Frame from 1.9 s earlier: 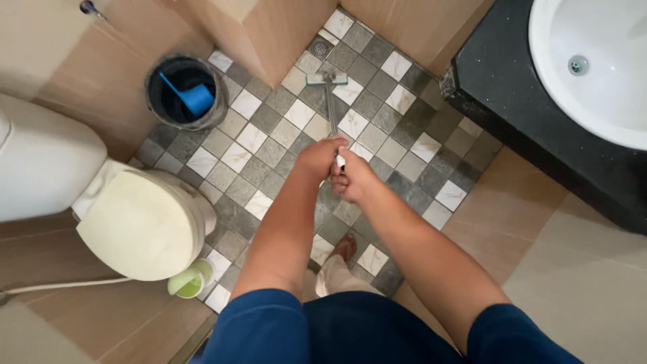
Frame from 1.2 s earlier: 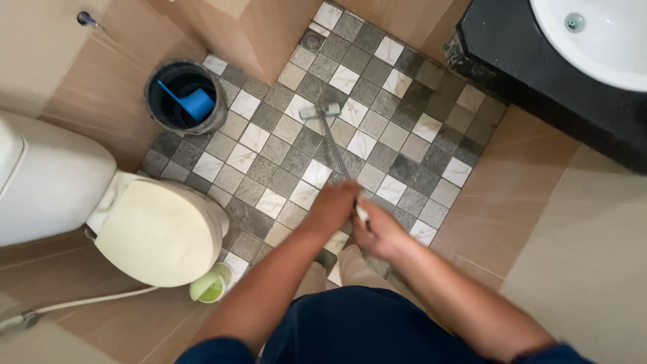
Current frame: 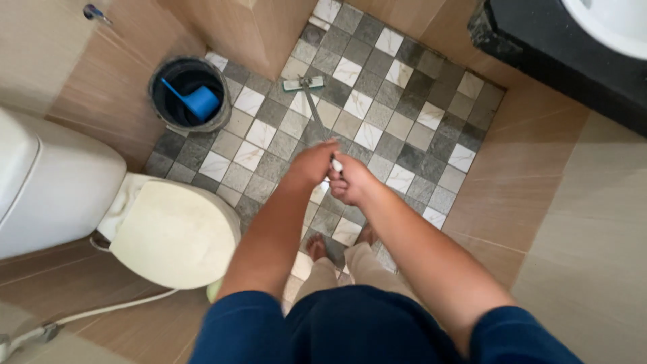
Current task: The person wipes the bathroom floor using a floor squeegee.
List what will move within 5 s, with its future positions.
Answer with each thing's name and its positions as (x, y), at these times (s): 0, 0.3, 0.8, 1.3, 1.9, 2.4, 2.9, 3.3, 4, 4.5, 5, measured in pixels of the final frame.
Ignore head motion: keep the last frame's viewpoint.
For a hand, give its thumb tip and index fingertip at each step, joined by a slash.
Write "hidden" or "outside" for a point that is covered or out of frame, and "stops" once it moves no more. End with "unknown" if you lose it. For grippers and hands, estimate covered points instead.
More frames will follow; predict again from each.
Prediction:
long-handled floor squeegee: (313, 109) (311, 118) (319, 141) (319, 109) (324, 120) (318, 132) (318, 120) (317, 114) (319, 125) (319, 129) (320, 140)
left hand: (335, 147)/(340, 155) (334, 160)/(340, 168) (331, 179)/(345, 184) (336, 141)/(333, 134) (337, 164)/(343, 152) (339, 189)/(346, 181) (334, 170)/(343, 160) (337, 152)/(344, 148) (341, 163)/(347, 158) (338, 184)/(349, 174) (342, 198)/(354, 179)
right hand: (336, 153)/(333, 167) (337, 165)/(335, 182) (340, 192)/(333, 203) (335, 147)/(334, 165) (344, 163)/(339, 174) (346, 183)/(345, 198) (341, 161)/(339, 177) (343, 149)/(339, 166) (344, 169)/(339, 185) (347, 176)/(342, 191) (352, 187)/(346, 202)

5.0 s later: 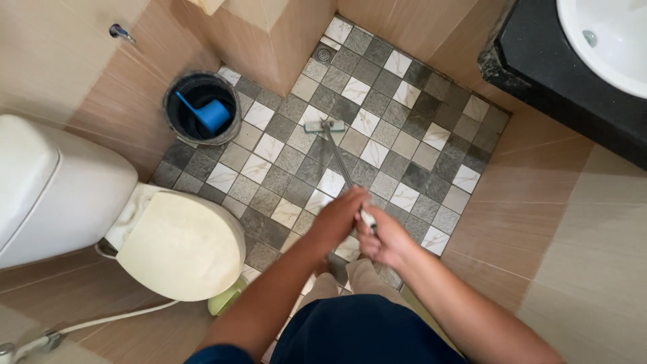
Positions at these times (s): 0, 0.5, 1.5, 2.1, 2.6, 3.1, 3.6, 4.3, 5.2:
long-handled floor squeegee: (337, 155) (329, 124) (328, 123) (342, 166) (337, 134) (334, 139) (344, 169) (336, 129) (339, 124)
left hand: (355, 214)/(368, 196) (343, 172)/(351, 159) (340, 157)/(348, 151) (357, 233)/(366, 210) (355, 167)/(359, 162) (348, 190)/(355, 177) (361, 230)/(370, 214) (350, 170)/(353, 161) (352, 160)/(356, 152)
right hand: (367, 204)/(361, 219) (351, 162)/(346, 178) (344, 153)/(341, 170) (365, 220)/(361, 238) (360, 169)/(357, 186) (353, 181)/(353, 201) (369, 225)/(366, 239) (353, 169)/(353, 188) (355, 154)/(354, 174)

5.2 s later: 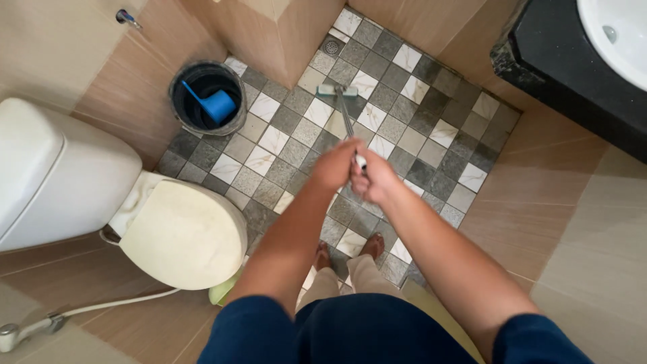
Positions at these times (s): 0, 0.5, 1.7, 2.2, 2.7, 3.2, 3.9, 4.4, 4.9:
long-handled floor squeegee: (345, 114) (347, 123) (349, 127) (359, 165) (373, 109) (368, 171) (378, 170) (382, 208) (371, 183)
left hand: (357, 151)/(361, 143) (360, 175)/(365, 164) (362, 166)/(368, 165) (362, 238)/(369, 218) (373, 148)/(373, 145) (357, 244)/(374, 219) (379, 207)/(383, 203) (370, 273)/(390, 262) (377, 224)/(379, 232)
right hand: (360, 145)/(359, 165) (365, 168)/(363, 188) (367, 172)/(366, 193) (368, 235)/(365, 250) (374, 147)/(368, 161) (371, 233)/(364, 246) (381, 195)/(377, 210) (381, 269)/(375, 284) (375, 223)/(367, 236)

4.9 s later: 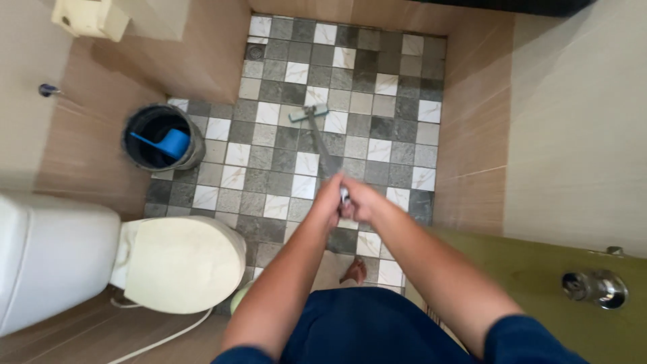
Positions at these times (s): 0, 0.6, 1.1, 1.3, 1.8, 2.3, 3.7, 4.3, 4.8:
long-handled floor squeegee: (318, 141) (325, 152) (329, 161) (326, 137) (333, 159) (333, 152) (342, 130) (355, 200) (355, 140)
left hand: (339, 173)/(345, 180) (335, 198)/(344, 208) (343, 198)/(353, 209) (339, 165)/(348, 178) (345, 199)/(355, 213) (341, 188)/(353, 199) (351, 155)/(361, 173) (359, 252)/(369, 263) (361, 157)/(366, 176)
right hand: (341, 176)/(338, 190) (341, 202)/(341, 216) (347, 202)/(344, 215) (341, 169)/(340, 183) (348, 203)/(349, 221) (346, 195)/(341, 206) (351, 159)/(349, 173) (363, 256)/(357, 272) (360, 163)/(356, 177)

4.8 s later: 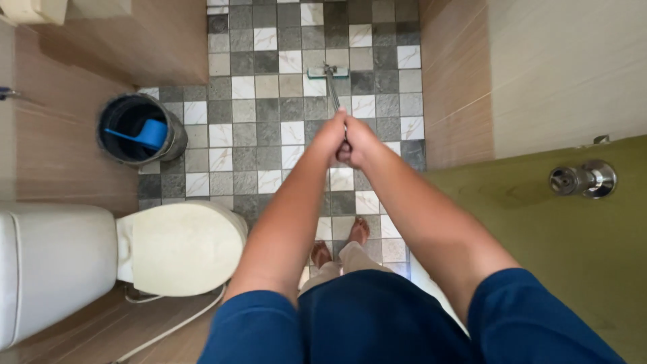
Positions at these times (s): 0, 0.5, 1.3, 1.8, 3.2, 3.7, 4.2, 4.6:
long-handled floor squeegee: (333, 91) (337, 119) (351, 77) (356, 110) (367, 132) (388, 115) (406, 88) (390, 142)
left hand: (342, 108)/(351, 128) (348, 162)/(360, 172) (360, 101)/(371, 117) (359, 153)/(371, 163) (366, 173)/(374, 188) (392, 152)/(396, 165) (408, 109)/(415, 130) (380, 194)/(387, 207)
right hand: (342, 114)/(340, 129) (353, 166)/(349, 180) (362, 106)/(360, 119) (364, 157)/(352, 168) (370, 179)/(358, 191) (393, 156)/(378, 161) (404, 116)/(403, 128) (381, 199)/(370, 209)

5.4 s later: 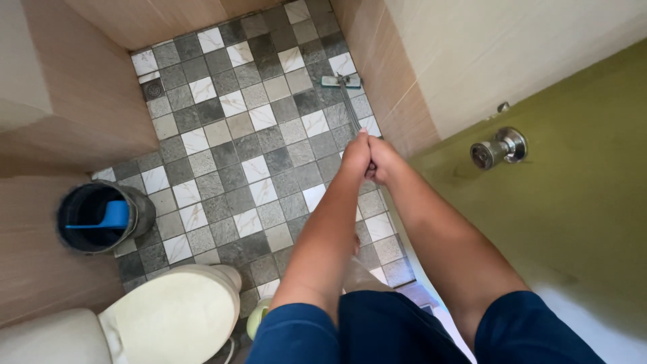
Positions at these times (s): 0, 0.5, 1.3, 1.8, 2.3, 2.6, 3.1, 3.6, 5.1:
long-handled floor squeegee: (350, 105) (352, 179) (361, 130) (369, 199) (358, 171) (358, 164) (339, 227) (298, 163) (223, 135)
left hand: (362, 130)/(373, 147) (357, 229)/(367, 237) (369, 146)/(380, 161) (382, 242)/(393, 242) (366, 194)/(382, 201) (358, 185)/(375, 193) (366, 276)/(382, 282) (322, 190)/(340, 196) (251, 167)/(269, 167)
right hand: (364, 136)/(362, 150) (363, 233)/(355, 246) (372, 150)/(369, 167) (391, 244)/(382, 254) (372, 199)/(371, 213) (359, 187)/(369, 202) (375, 281)/(376, 296) (328, 194)/(332, 209) (256, 169)/(265, 181)

